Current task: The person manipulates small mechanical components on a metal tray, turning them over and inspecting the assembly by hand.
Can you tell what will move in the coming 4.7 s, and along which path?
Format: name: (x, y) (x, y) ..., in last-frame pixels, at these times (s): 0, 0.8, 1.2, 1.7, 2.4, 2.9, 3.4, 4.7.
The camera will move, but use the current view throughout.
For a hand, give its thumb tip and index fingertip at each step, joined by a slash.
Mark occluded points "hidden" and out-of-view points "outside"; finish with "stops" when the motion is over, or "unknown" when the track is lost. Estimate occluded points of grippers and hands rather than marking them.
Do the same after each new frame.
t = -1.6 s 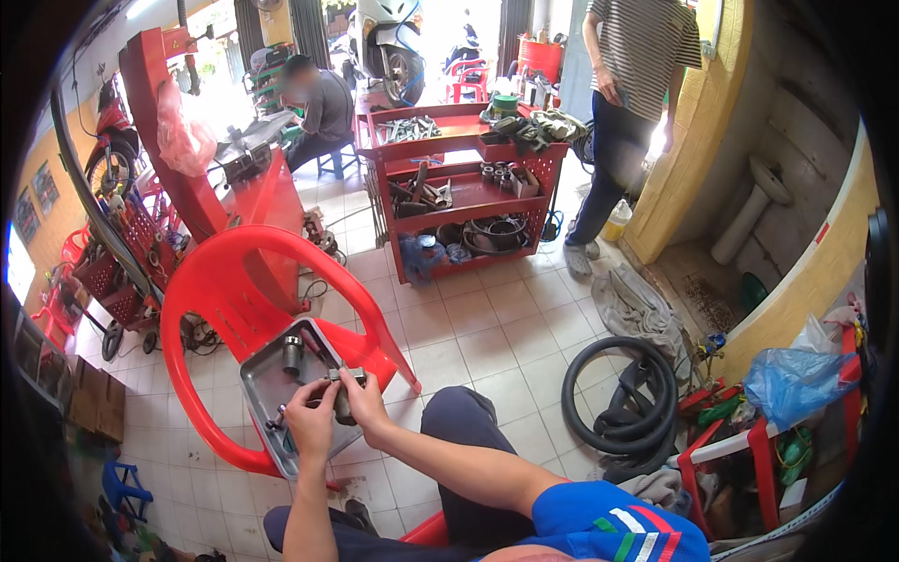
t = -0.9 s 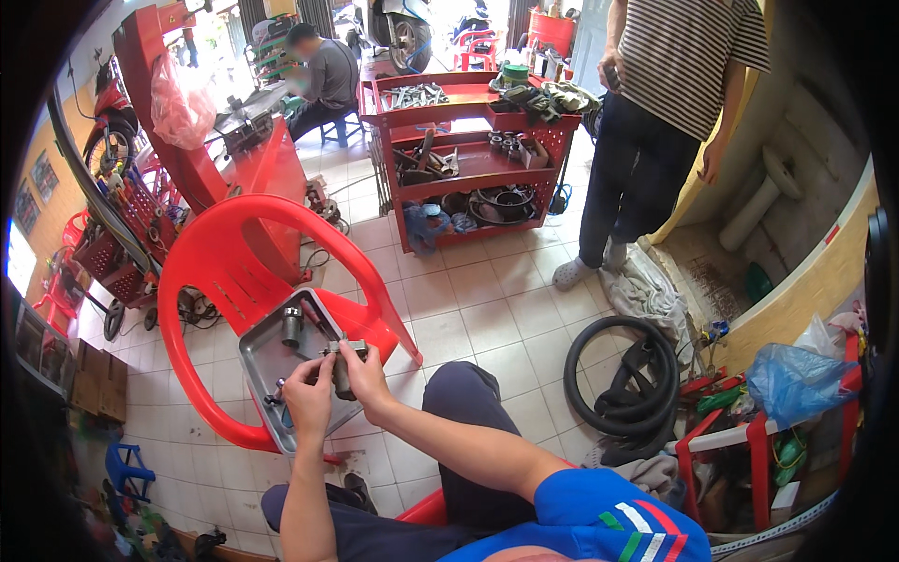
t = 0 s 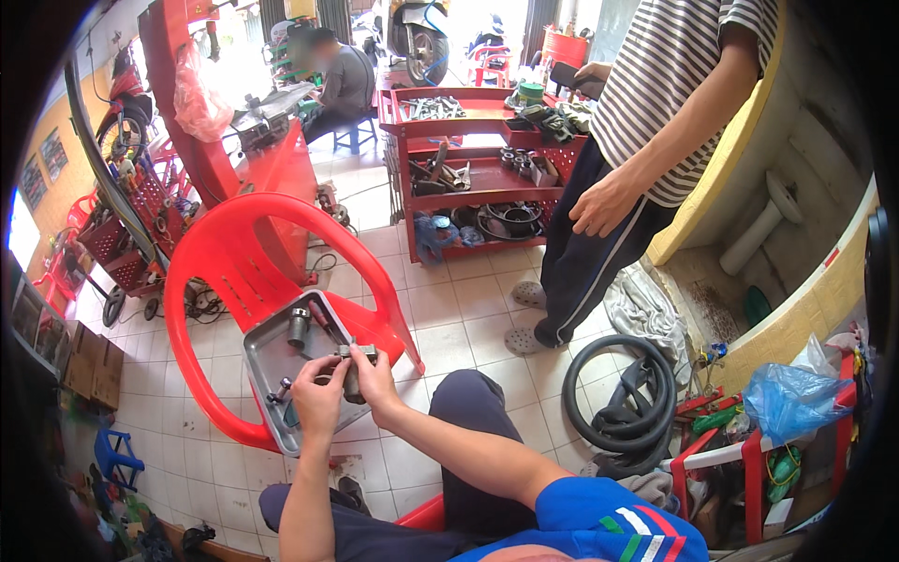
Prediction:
right hand: (354, 345)/(362, 352) (339, 344)/(344, 350) (349, 342)/(353, 350) (341, 347)/(345, 356) (353, 351)/(359, 357) (350, 347)/(354, 352) (375, 336)/(362, 344) (357, 344)/(359, 351)

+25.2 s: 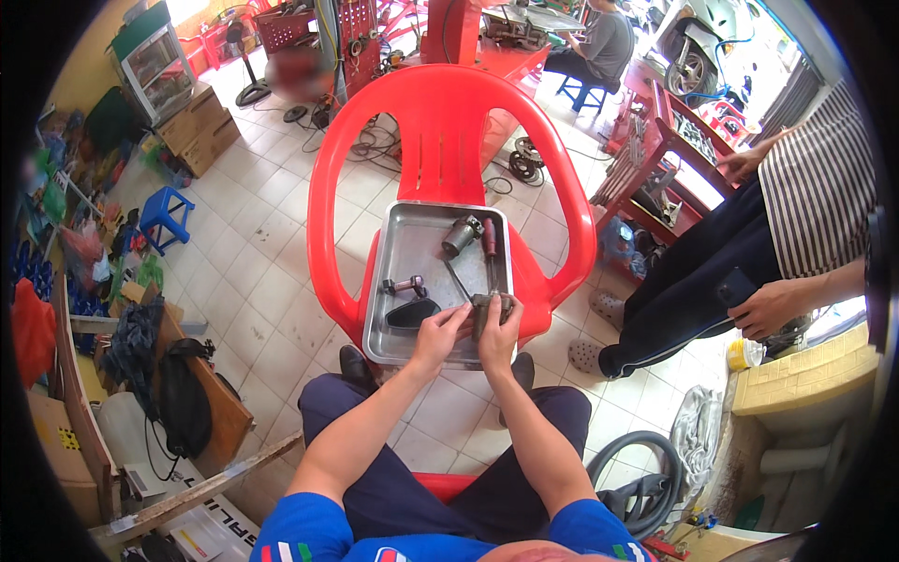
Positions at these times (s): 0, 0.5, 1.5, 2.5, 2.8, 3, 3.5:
right hand: (497, 298)/(502, 296) (492, 300)/(498, 297) (492, 301)/(495, 299) (497, 301)/(500, 297) (499, 300)/(498, 298) (502, 299)/(499, 299) (505, 299)/(483, 300)

